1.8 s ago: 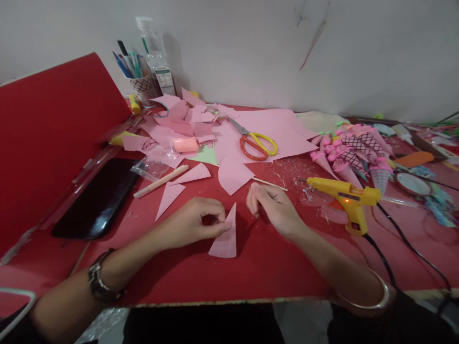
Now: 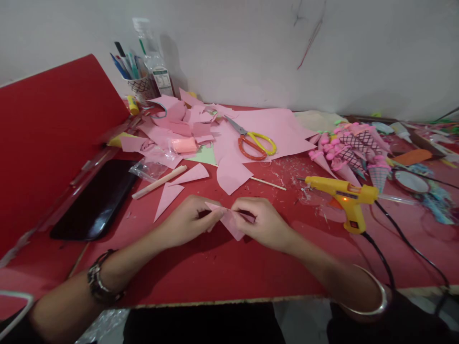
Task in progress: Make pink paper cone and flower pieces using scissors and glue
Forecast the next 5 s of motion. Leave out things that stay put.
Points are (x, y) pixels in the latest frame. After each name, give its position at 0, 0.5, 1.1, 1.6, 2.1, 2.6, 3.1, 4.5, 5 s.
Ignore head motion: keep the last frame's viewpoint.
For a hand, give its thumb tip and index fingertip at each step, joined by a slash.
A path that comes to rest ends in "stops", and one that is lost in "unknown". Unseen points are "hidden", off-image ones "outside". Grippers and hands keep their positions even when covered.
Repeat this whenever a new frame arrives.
flat pink paper cone: (229, 221) (233, 219) (233, 206) (224, 203) (222, 196) (195, 173) (188, 169) (154, 159) (161, 162)
scissors with yellow and orange handles: (249, 139) (249, 139) (249, 139) (249, 139) (249, 139) (241, 134) (266, 125) (245, 189) (246, 193)
left hand: (225, 209)/(209, 231) (222, 205)/(220, 214) (211, 187)/(199, 213) (214, 191)/(212, 168) (216, 197)/(206, 213) (201, 184)/(202, 185) (196, 171)/(190, 190) (174, 158)/(164, 184) (182, 164)/(170, 186)
right hand: (235, 218)/(239, 225) (238, 217)/(245, 225) (248, 202)/(252, 213) (242, 204)/(248, 216) (236, 191)/(231, 193) (245, 144)/(246, 142) (252, 132)/(252, 144) (241, 209)/(251, 192) (241, 213)/(258, 203)

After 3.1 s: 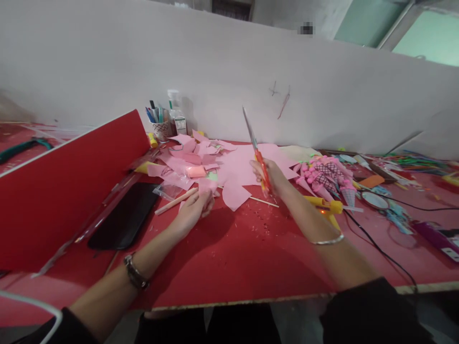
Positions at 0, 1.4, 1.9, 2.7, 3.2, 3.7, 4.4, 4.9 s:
flat pink paper cone: (207, 187) (186, 180) (189, 183) (196, 189) (199, 193) (200, 194) (203, 196) (186, 185)
scissors with yellow and orange handles: (259, 158) (248, 203) (249, 205) (248, 204) (249, 204) (250, 205) (249, 208) (248, 205)
left hand: (213, 189)/(208, 204) (200, 179)/(190, 198) (204, 184)/(193, 200) (212, 191)/(194, 208) (213, 190)/(208, 208) (212, 193)/(203, 214) (216, 201)/(201, 217) (200, 178)/(197, 191)
right hand: (250, 162)/(250, 170) (245, 221)/(251, 208) (245, 222)/(257, 215) (247, 224)/(250, 211) (249, 223)/(252, 212) (248, 221)/(254, 215) (244, 222)/(249, 215) (245, 219)/(251, 212)

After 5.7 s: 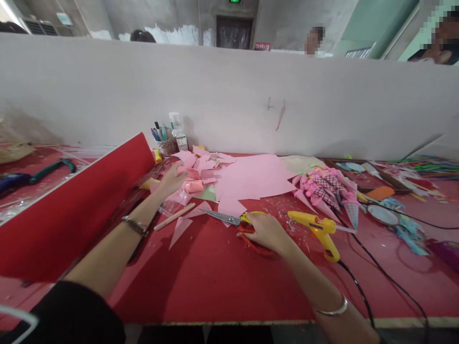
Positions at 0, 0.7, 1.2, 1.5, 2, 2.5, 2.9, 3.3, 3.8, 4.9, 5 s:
flat pink paper cone: (187, 218) (192, 230) (188, 229) (185, 227) (182, 228) stops
scissors with yellow and orange handles: (241, 222) (242, 199) (242, 178) (239, 177) (243, 182) stops
fan-shaped pink paper piece: (231, 208) (231, 208) (231, 208) (231, 208) (230, 206) (222, 245) stops
left hand: (190, 173)/(191, 171) (193, 235)/(193, 227) (190, 233)/(193, 215) (185, 230)/(191, 206) (194, 231)/(198, 208) (216, 262)/(224, 256) (220, 256)/(220, 258) (218, 249)/(219, 255) (219, 249)/(217, 253) (212, 248)/(203, 259) (210, 248)/(202, 259)
right hand: (238, 234)/(244, 225) (242, 207)/(245, 200) (240, 183)/(245, 182) (237, 194)/(234, 186) (241, 213)/(235, 213) (233, 260)/(228, 257) (240, 258)/(238, 258) (240, 253)/(238, 258) (249, 249)/(243, 249) (228, 251)/(234, 259) (228, 251)/(234, 258)

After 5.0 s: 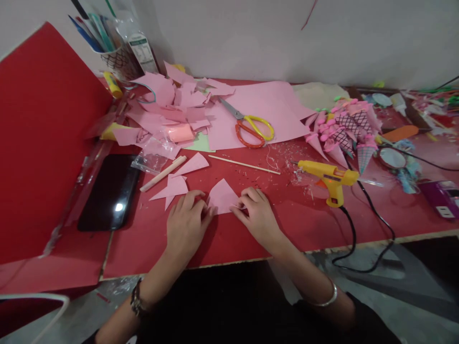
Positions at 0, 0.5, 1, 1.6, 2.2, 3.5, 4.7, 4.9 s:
fan-shaped pink paper piece: (223, 198) (224, 199) (228, 208) (227, 216) (226, 216) (229, 215) (232, 225) (233, 225)
left hand: (212, 205)/(204, 214) (212, 205)/(205, 215) (212, 208)/(206, 205) (219, 251)/(221, 217) (211, 241)/(222, 221) (217, 226)/(223, 207) (215, 213)/(220, 214) (219, 226)/(224, 219)
right hand: (231, 206)/(238, 212) (243, 205)/(241, 210) (240, 219)/(222, 214) (227, 242)/(225, 210) (227, 242)/(225, 210) (235, 235)/(222, 205) (242, 221)/(222, 217) (234, 228)/(225, 226)

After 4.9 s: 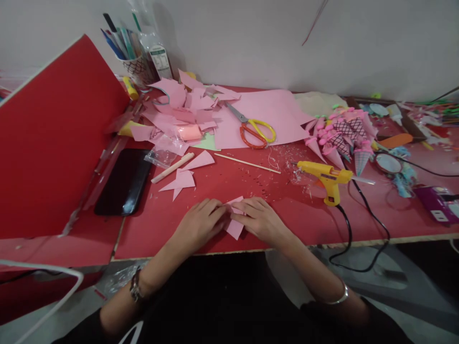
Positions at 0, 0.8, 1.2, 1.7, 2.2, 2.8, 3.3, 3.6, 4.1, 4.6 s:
fan-shaped pink paper piece: (235, 217) (234, 205) (232, 206) (230, 206) (232, 206) (234, 205) (233, 203) (233, 204) stops
left hand: (222, 218)/(226, 212) (220, 211)/(218, 216) (216, 208)/(207, 217) (205, 210)/(206, 206) (210, 223)/(225, 215) (233, 250)/(231, 215) (232, 242)/(230, 214) (219, 240)/(220, 214) (199, 236)/(206, 217) (198, 236)/(206, 219)
right hand: (236, 219)/(228, 217) (231, 208)/(238, 217) (233, 206)/(237, 213) (233, 205)/(239, 214) (237, 202)/(243, 209) (246, 215)/(239, 207) (245, 221)/(235, 211) (250, 224)/(238, 212) (256, 223)/(243, 214) (235, 218)/(232, 195)

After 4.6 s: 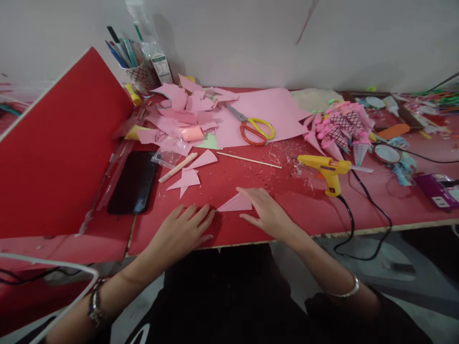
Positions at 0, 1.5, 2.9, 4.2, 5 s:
fan-shaped pink paper piece: (238, 203) (237, 191) stops
yellow hot glue gun: (328, 167) (326, 165) (280, 194) (275, 177) (272, 167)
left hand: (206, 230)/(213, 215) (239, 217)/(239, 197) (237, 216)/(239, 197) (236, 217)/(234, 194) (236, 217)/(234, 194)
right hand: (241, 212)/(237, 190) (316, 176)/(325, 171) (290, 204)/(289, 202) (284, 188)/(283, 188) (280, 178)/(279, 174)

